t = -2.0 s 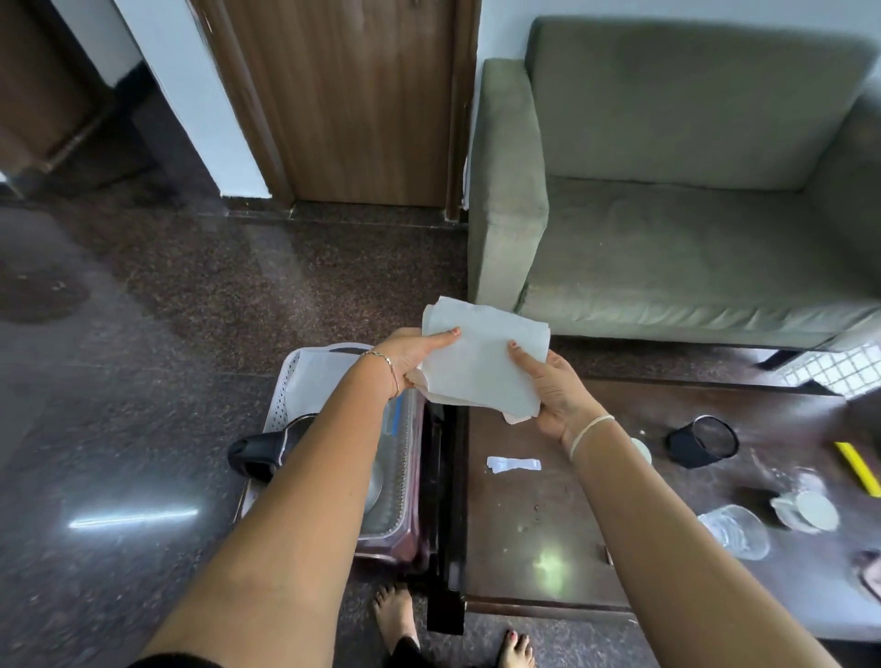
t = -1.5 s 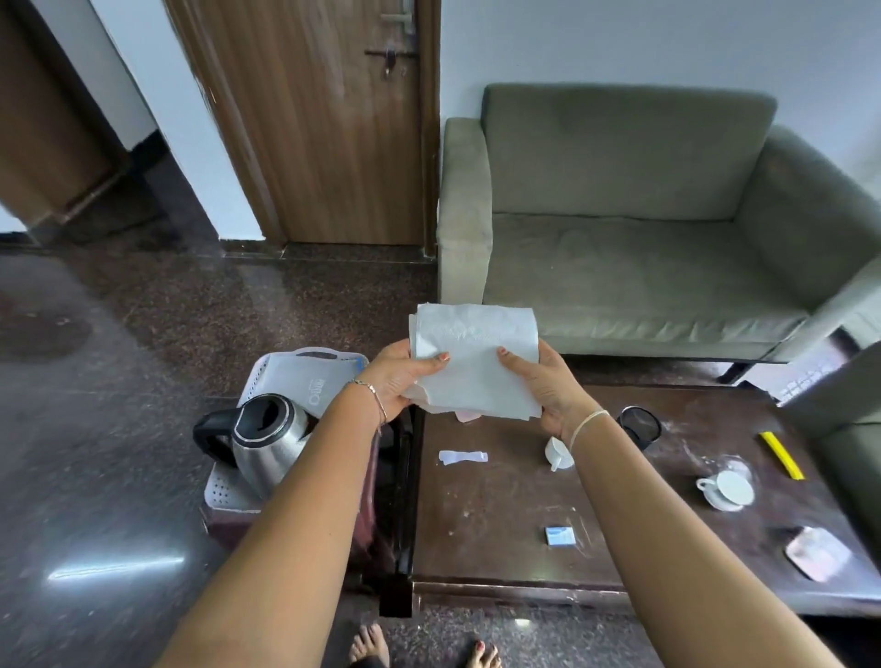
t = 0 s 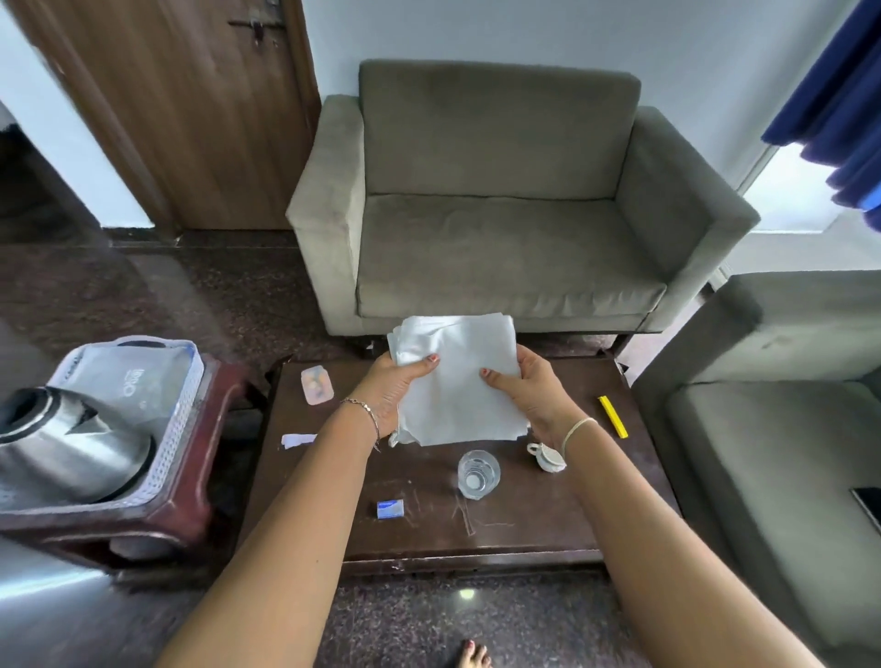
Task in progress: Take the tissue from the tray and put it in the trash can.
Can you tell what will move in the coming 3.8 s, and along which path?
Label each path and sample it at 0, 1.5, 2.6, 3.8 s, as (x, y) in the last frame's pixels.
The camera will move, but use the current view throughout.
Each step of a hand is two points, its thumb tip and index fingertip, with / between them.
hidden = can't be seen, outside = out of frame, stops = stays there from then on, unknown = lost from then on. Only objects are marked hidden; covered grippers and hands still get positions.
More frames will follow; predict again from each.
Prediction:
white tissue stack: (457, 377) (476, 353) (479, 372) (487, 381)
left hand: (441, 363)/(439, 355) (464, 370)/(457, 371) (468, 378)/(462, 386) (471, 392)/(470, 382)
right hand: (479, 371)/(482, 355) (496, 377)/(492, 372) (486, 390)/(496, 390) (497, 401)/(499, 390)

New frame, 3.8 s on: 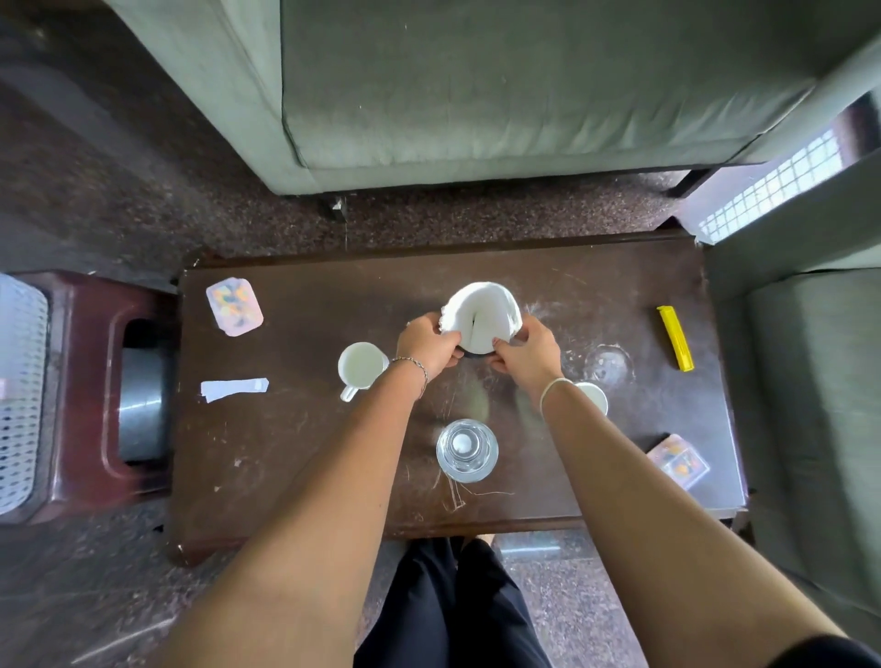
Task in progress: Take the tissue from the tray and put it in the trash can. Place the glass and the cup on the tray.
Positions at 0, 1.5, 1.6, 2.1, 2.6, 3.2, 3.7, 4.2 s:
white tissue stack: (482, 314) (669, 253) (672, 253) (684, 250) stops
black mesh holder: (478, 350) (646, 296) (646, 297) (645, 289) (640, 280) stops
clear drinking glass: (467, 450) (467, 450) (467, 450) (467, 450) (466, 452) (466, 454) (469, 447) (468, 391)
left hand: (456, 334)/(456, 313) (651, 294)/(639, 263) (651, 294)/(637, 265) (653, 295)/(627, 263) (598, 365)/(575, 332) (471, 497)/(430, 425) (474, 482)/(453, 420) (475, 428)/(454, 370)
right hand: (498, 342)/(503, 319) (683, 288)/(675, 264) (682, 289)/(677, 265) (679, 295)/(710, 271) (610, 360)/(625, 332) (483, 484)/(496, 421) (464, 466)/(483, 434) (465, 412)/(481, 377)

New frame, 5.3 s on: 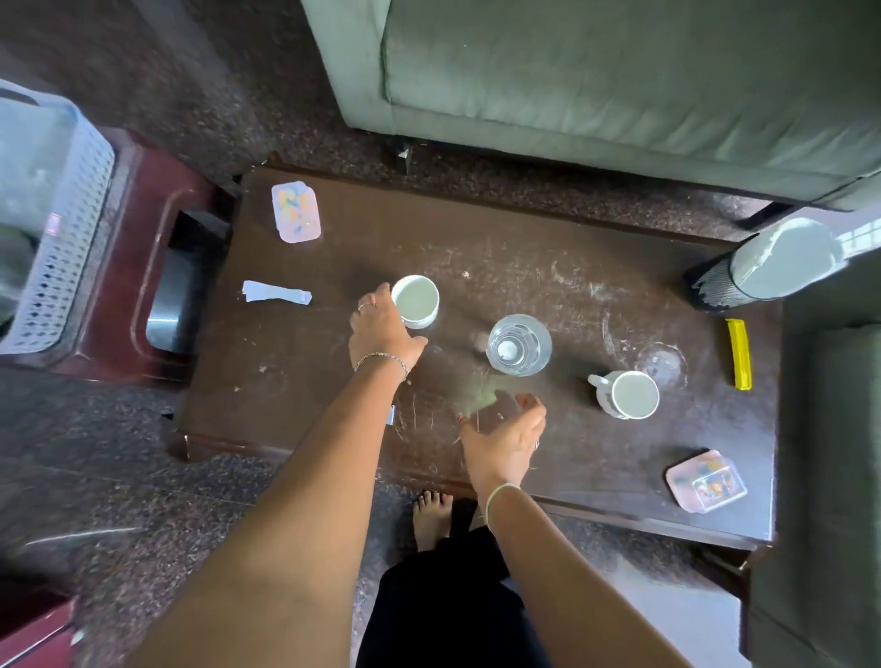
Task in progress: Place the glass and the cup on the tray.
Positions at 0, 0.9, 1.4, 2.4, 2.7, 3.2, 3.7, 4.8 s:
white mug: (414, 302) (428, 360) (526, 431) (509, 451) (392, 493) outside outside outside
white mug: (629, 395) (629, 395) (629, 395) (634, 417) (543, 450) outside outside outside
left hand: (422, 341)/(383, 287) (446, 385)/(415, 340) (549, 464)/(527, 412) (548, 490)/(504, 436) (437, 555)/(372, 478) outside outside outside
right hand: (460, 420)/(516, 399) (499, 434)/(509, 424) (606, 440)/(674, 415) (606, 436)/(651, 409) (506, 488)/(563, 441) outside outside outside

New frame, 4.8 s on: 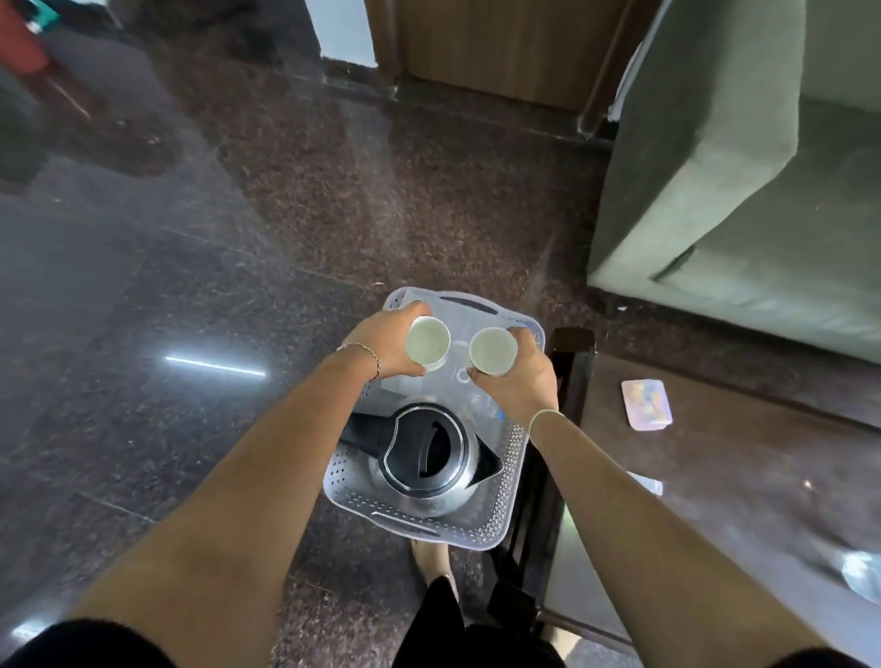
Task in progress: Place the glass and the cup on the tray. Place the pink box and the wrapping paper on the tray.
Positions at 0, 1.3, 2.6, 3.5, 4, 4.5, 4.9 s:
white mug: (427, 342) (426, 365) stops
white mug: (493, 351) (484, 379) stops
small pink box: (646, 404) (646, 404) (643, 398) (762, 444) outside outside outside
left hand: (426, 374)/(429, 319) (422, 379)/(435, 323) (614, 414)/(603, 396) (768, 446)/(757, 448) outside outside outside
right hand: (466, 369)/(500, 339) (498, 402)/(509, 343) (633, 416)/(664, 398) (804, 462)/(756, 451) outside outside outside

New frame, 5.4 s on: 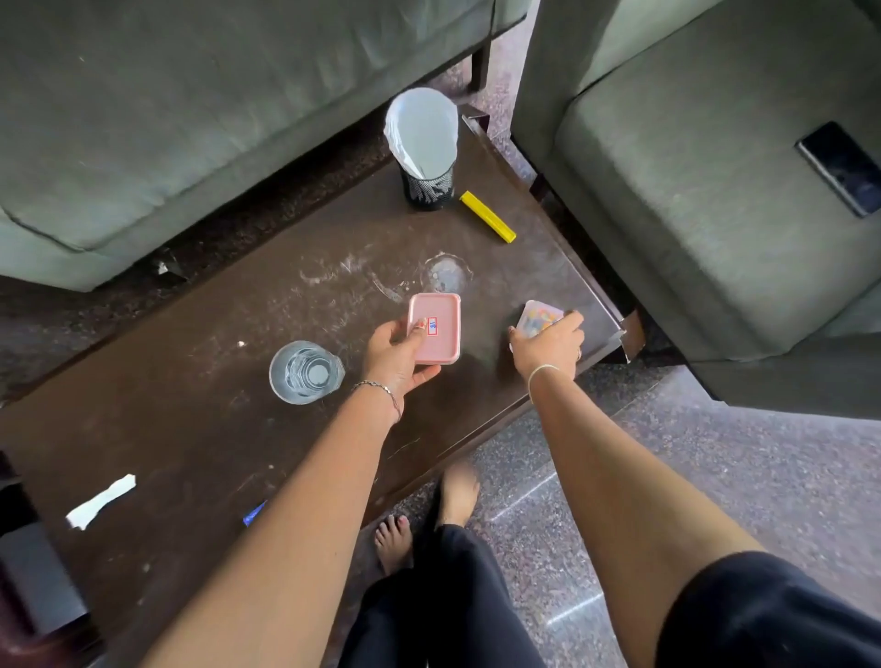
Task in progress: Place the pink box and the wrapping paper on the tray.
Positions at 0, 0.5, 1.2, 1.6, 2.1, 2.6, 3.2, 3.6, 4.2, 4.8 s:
small pink box: (434, 328) (420, 316) (167, 413) outside outside outside outside outside outside outside
small pink box: (538, 322) (523, 312) (288, 369) outside outside outside outside outside outside outside
left hand: (424, 327)/(415, 323) (405, 319)/(400, 320) (133, 439)/(138, 450) outside outside outside outside outside outside outside
right hand: (512, 329)/(566, 318) (518, 316)/(550, 296) (288, 357)/(266, 353) outside outside outside outside outside outside outside

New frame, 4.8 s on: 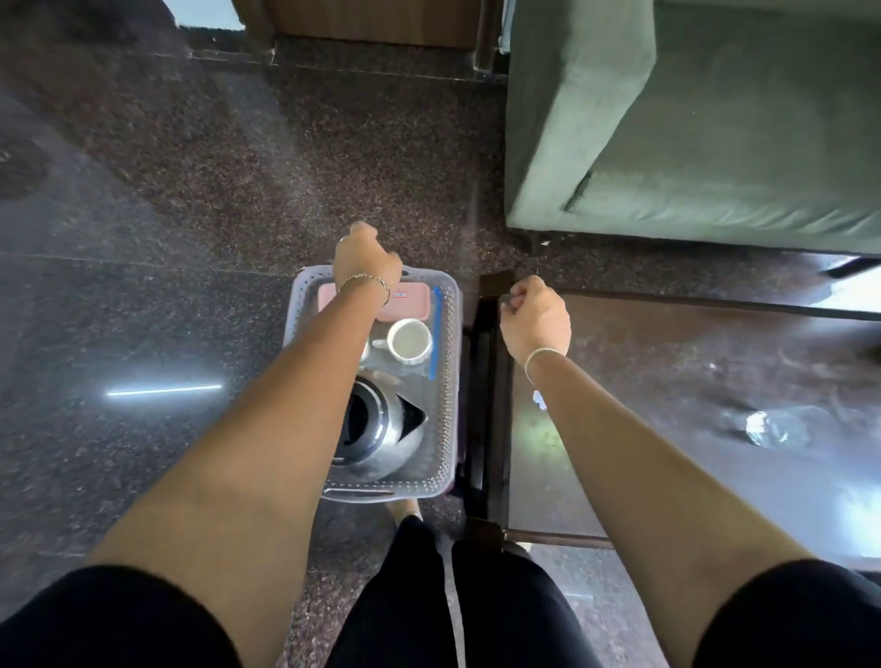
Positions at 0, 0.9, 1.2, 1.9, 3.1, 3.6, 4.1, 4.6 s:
white paper wrapper strip: (538, 399) (538, 399) (561, 398) (610, 435) (615, 503) (653, 433) (487, 330) (243, 290)
small blue packet: hidden hidden hidden hidden (649, 486) (693, 422) (587, 363) (395, 346)
left hand: (384, 254)/(371, 234) (567, 425)/(554, 415) (563, 436)/(549, 429) (586, 465)/(585, 472) (642, 517)/(643, 509) (701, 449)/(686, 440) (527, 351)/(533, 338) (238, 320)/(269, 324)
right hand: (511, 305)/(514, 295) (622, 407)/(611, 400) (607, 406)/(595, 392) (615, 465)/(622, 463) (692, 508)/(677, 486) (712, 448)/(707, 418) (590, 361)/(589, 349) (390, 342)/(400, 330)

